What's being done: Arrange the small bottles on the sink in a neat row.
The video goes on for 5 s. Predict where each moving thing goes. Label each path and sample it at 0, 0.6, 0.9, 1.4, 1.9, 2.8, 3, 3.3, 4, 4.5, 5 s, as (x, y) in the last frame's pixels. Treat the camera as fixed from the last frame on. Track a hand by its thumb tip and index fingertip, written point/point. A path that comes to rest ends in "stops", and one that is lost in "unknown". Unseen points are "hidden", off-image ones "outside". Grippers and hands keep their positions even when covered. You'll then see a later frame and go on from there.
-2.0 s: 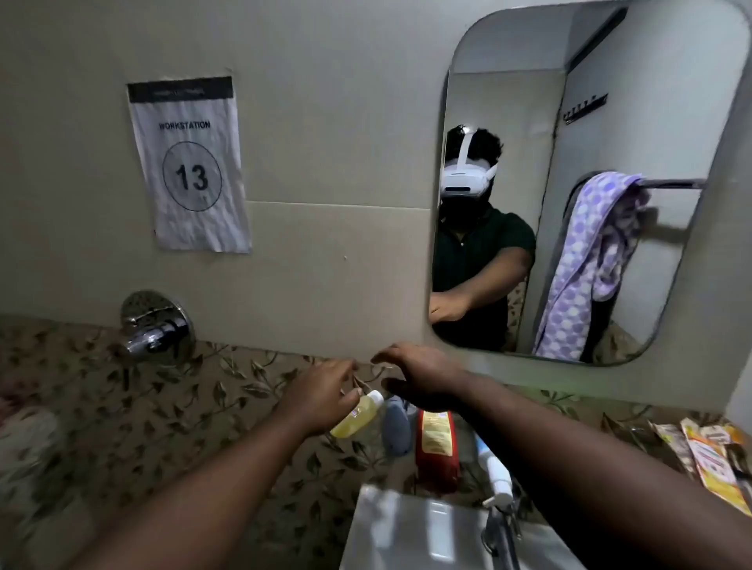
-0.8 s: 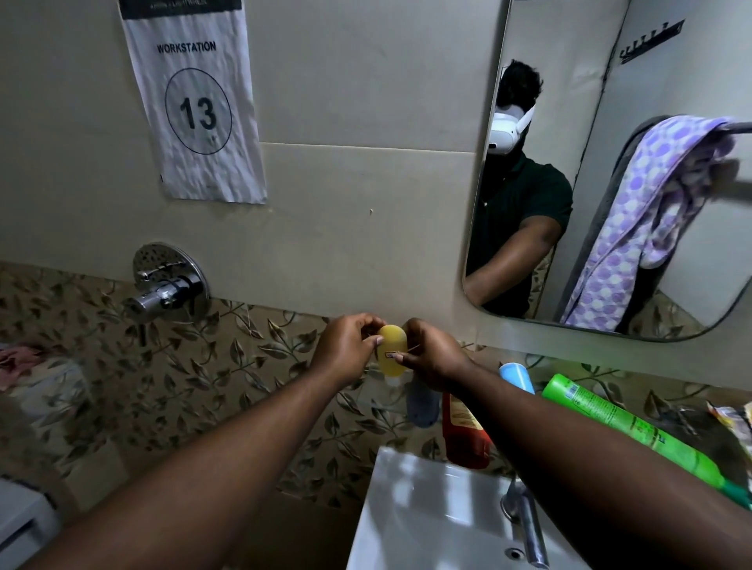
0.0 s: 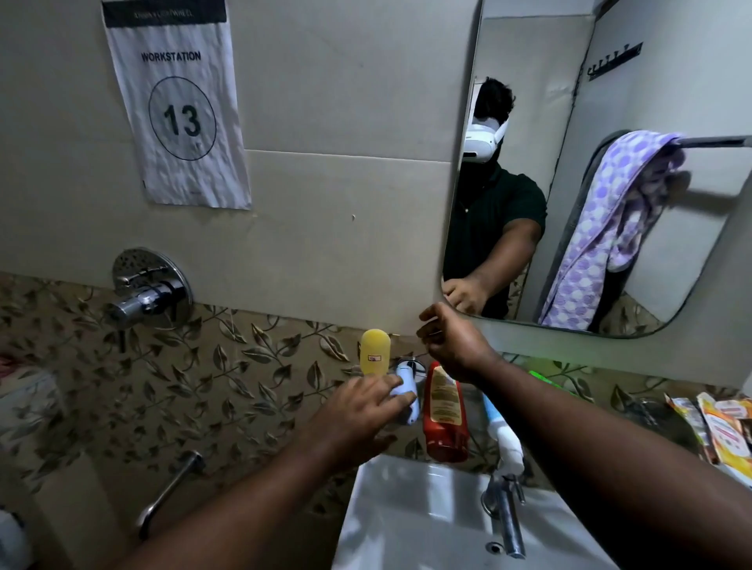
small blue-grey squeeze bottle: (405, 393) (414, 373) (408, 369) stops
red bottle: (444, 411) (444, 411) (444, 411) (444, 411) (444, 411) (444, 411) (450, 409) (455, 399) (465, 355) (462, 354) (482, 359)
left hand: (388, 443)/(405, 398) (397, 387)/(405, 366) (396, 361)/(402, 346) (392, 341)/(399, 339) (380, 330)/(388, 312) (377, 359)/(388, 317) (417, 460)/(448, 419) (454, 444)/(465, 426) (459, 333)/(469, 306) (461, 314)/(472, 296) (480, 353)/(504, 328)
right hand: (433, 347)/(422, 321) (440, 366)/(417, 347) (413, 376)/(413, 356) (411, 360)/(412, 347) (413, 356)/(416, 344) (434, 362)/(426, 337) (464, 358)/(445, 334) (485, 359)/(461, 342) (468, 362)/(463, 335) (462, 353)/(460, 336) (533, 354)/(510, 333)

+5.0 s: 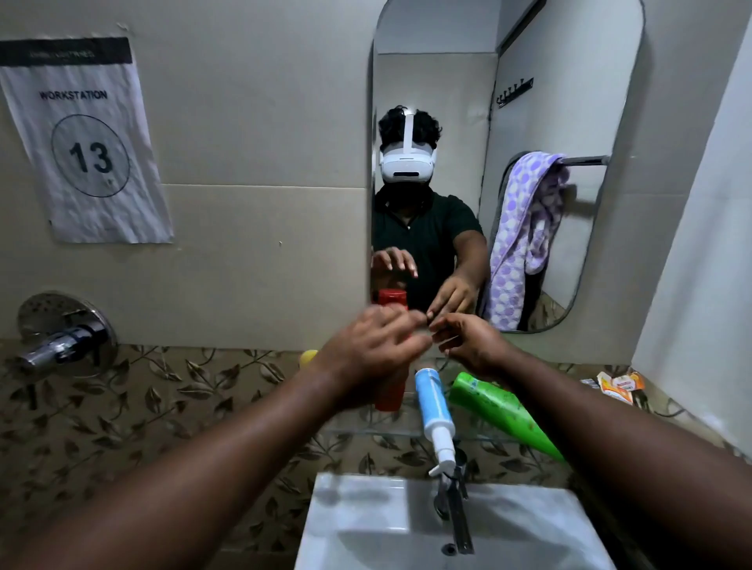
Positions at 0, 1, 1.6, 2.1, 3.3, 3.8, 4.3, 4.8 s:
blue bottle with white pump: (436, 414) (467, 381) (453, 374) (447, 367) (461, 366) stops
green pump bottle: (508, 415) (508, 415) (508, 415) (508, 415) (524, 417) (524, 422) (551, 376) (507, 364)
left hand: (404, 360)/(423, 335) (463, 388)/(465, 370) (445, 338)/(458, 314) (414, 294)/(437, 297) (529, 439)/(550, 401) (542, 448)/(559, 429) (548, 393)/(556, 353) (526, 349)/(514, 312)
right hand: (459, 355)/(437, 338) (496, 393)/(470, 370) (440, 380)/(445, 346) (437, 373)/(441, 347) (561, 371)/(546, 363) (604, 381)/(596, 371) (587, 417)/(560, 386) (522, 369)/(518, 349)

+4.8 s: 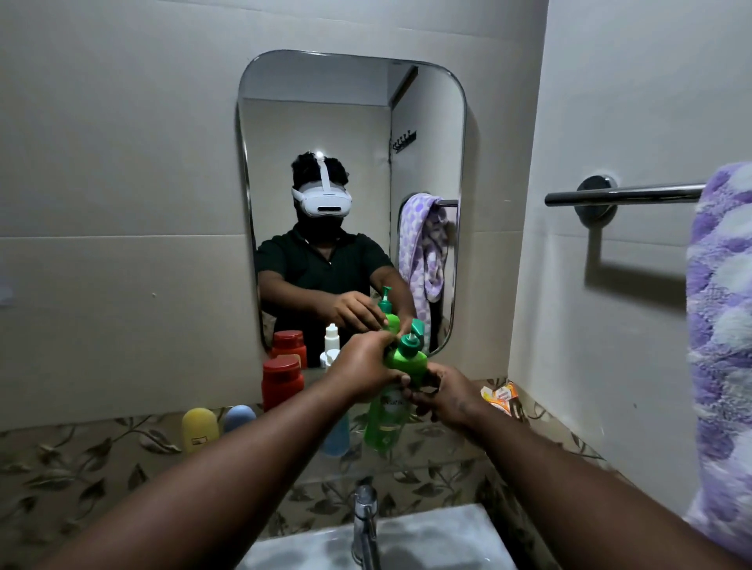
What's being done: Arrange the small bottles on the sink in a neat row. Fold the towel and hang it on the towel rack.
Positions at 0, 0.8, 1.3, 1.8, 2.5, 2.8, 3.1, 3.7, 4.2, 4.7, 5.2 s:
green pump bottle: (395, 394) (390, 387) (390, 386) (389, 387) (374, 398) stops
purple and white dotted towel: (721, 353) (721, 353) (721, 353) (721, 353) (721, 353) (721, 353) (721, 353) outside outside outside outside
left hand: (409, 377)/(398, 343) (382, 348)/(381, 327) (373, 353)/(373, 335) (370, 350)/(373, 333) (345, 330)/(349, 325) (472, 367)/(460, 344) (611, 372)/(604, 329) outside outside unknown
right hand: (408, 397)/(405, 378) (391, 379)/(392, 362) (395, 387)/(395, 366) (396, 398)/(403, 369) (447, 387)/(454, 372) (492, 353)/(506, 341) (642, 385)/(668, 369) unknown

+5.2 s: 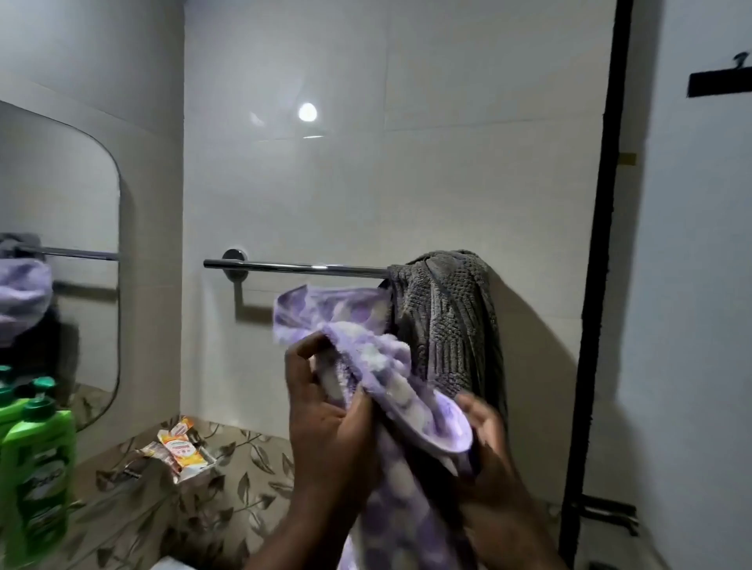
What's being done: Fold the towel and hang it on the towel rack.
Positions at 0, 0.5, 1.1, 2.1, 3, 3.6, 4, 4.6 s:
purple and white dotted towel: (382, 423) (416, 459) (446, 453) (483, 468) (465, 462) (497, 468) (511, 470) (453, 466)
left hand: (366, 383)/(336, 341) (435, 364)/(416, 317) (417, 358)/(382, 380) (465, 344)/(476, 356) (456, 353)/(466, 371) (551, 408)/(548, 419) (502, 348)/(522, 311) (527, 353)/(488, 357)
right hand: (416, 470)/(446, 398) (437, 409)/(440, 401) (545, 353)/(557, 366) (569, 333)/(587, 352) (577, 378)/(561, 370) (551, 332)/(539, 338) (513, 335)/(508, 319) (513, 404)/(506, 362)

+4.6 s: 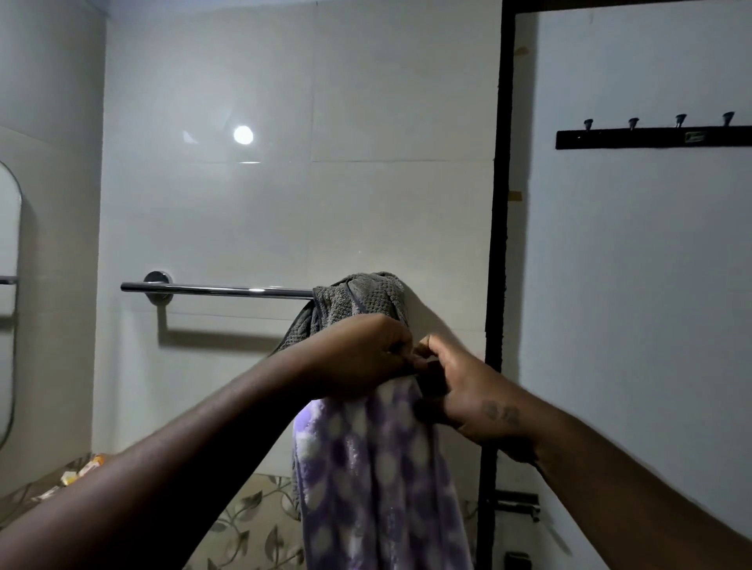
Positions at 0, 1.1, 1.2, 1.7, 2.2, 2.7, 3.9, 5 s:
purple and white dotted towel: (378, 476) (383, 472) (394, 478) (378, 467) (387, 467) (361, 459) (375, 453) (381, 492)
left hand: (423, 364)/(391, 370) (368, 362)/(376, 364) (394, 357)/(404, 355) (387, 320)/(362, 350) (391, 346)/(378, 351) (401, 325)/(363, 355) (410, 347)/(377, 367) (432, 359)/(407, 360)
right hand: (412, 410)/(406, 373) (409, 381)/(399, 398) (394, 364)/(386, 382) (405, 412)/(403, 416) (394, 387)/(398, 389) (393, 400)/(400, 401) (419, 396)/(416, 403) (414, 359)/(409, 354)

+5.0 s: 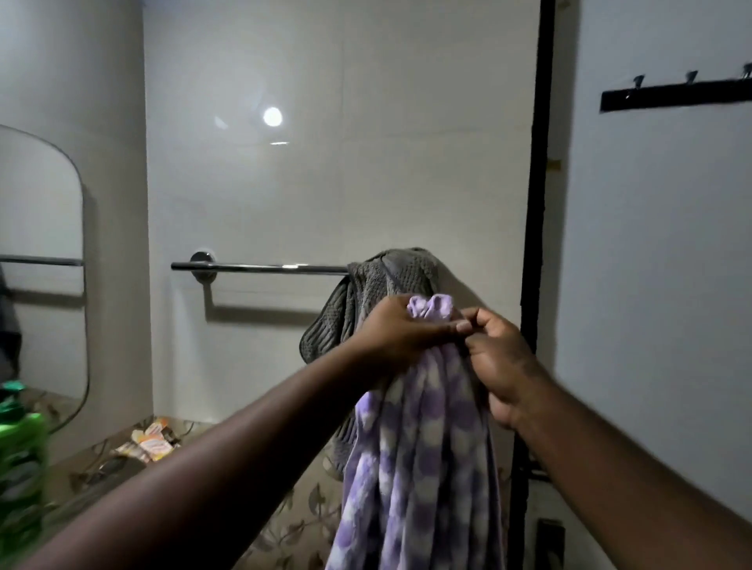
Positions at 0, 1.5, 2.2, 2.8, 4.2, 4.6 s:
purple and white dotted towel: (419, 452) (424, 470) (421, 471) (437, 468) (403, 441) (418, 450)
left hand: (468, 329)/(443, 331) (442, 344)/(442, 335) (462, 367)/(453, 354) (463, 367)/(463, 331) (410, 334)/(405, 323) (413, 318)/(389, 312)
right hand: (449, 331)/(445, 325) (460, 355)/(460, 364) (462, 361)/(463, 366) (436, 325)/(445, 330) (483, 352)/(485, 361) (469, 348)/(463, 354)

